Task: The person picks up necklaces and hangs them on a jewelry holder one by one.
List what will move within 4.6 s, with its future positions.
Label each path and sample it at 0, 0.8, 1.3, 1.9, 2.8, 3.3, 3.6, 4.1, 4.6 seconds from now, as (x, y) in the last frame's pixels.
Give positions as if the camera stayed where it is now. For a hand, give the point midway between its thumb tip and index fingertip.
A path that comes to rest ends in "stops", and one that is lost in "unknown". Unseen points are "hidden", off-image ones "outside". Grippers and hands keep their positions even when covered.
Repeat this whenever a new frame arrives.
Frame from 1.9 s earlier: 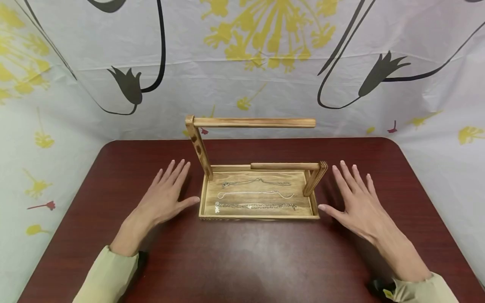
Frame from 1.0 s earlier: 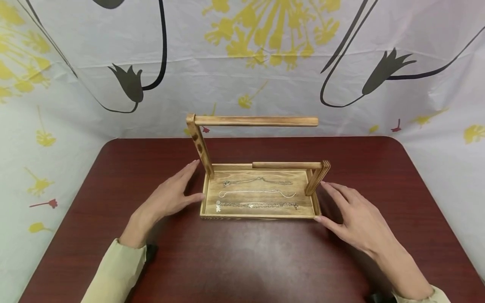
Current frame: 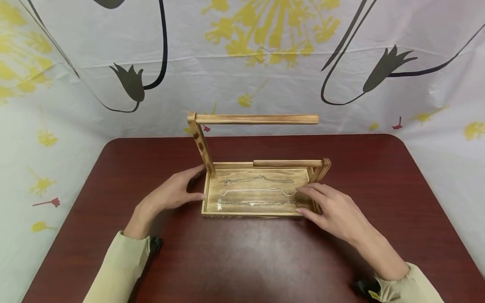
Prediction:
right hand: (301, 200) (289, 201) (283, 201) stops

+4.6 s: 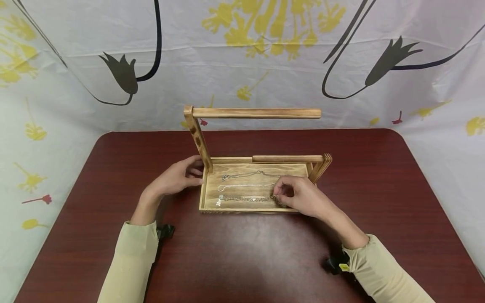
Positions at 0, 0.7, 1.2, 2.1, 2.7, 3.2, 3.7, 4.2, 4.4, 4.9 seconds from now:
chunky silver chain necklace with pendant: (254, 199) (254, 199) (255, 199) (261, 198) (263, 190) (265, 188) (272, 181) (285, 174) (295, 186) (324, 189)
right hand: (282, 197) (279, 197) (277, 193) (278, 188) (281, 189) (282, 191) (295, 185) (310, 175) (316, 173) (336, 166)

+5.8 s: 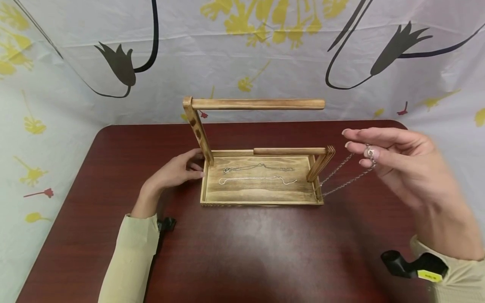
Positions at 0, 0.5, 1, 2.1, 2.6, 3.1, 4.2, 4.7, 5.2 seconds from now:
chunky silver chain necklace with pendant: (345, 175) (354, 166) (358, 157) (349, 133) (333, 124) (315, 124) (290, 125) (268, 128) (260, 127)
right hand: (368, 142) (384, 134) (390, 125) (376, 106) (359, 95) (345, 91) (306, 93) (279, 97) (268, 97)

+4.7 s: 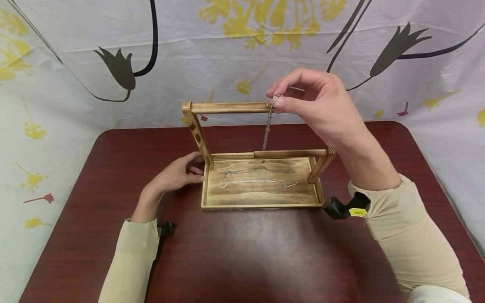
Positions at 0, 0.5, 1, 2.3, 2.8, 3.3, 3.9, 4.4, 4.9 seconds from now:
chunky silver chain necklace with pendant: (268, 130) (259, 130) (249, 131) (224, 140) (225, 143) (229, 142) stops
right hand: (279, 99) (267, 100) (248, 98) (214, 111) (212, 114) (218, 107) (234, 104) (245, 110) (259, 116)

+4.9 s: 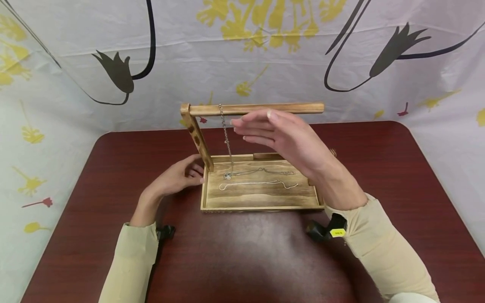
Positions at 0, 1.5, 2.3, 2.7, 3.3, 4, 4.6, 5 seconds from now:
right hand: (258, 117) (278, 152) (284, 168) (283, 173) (283, 176) stops

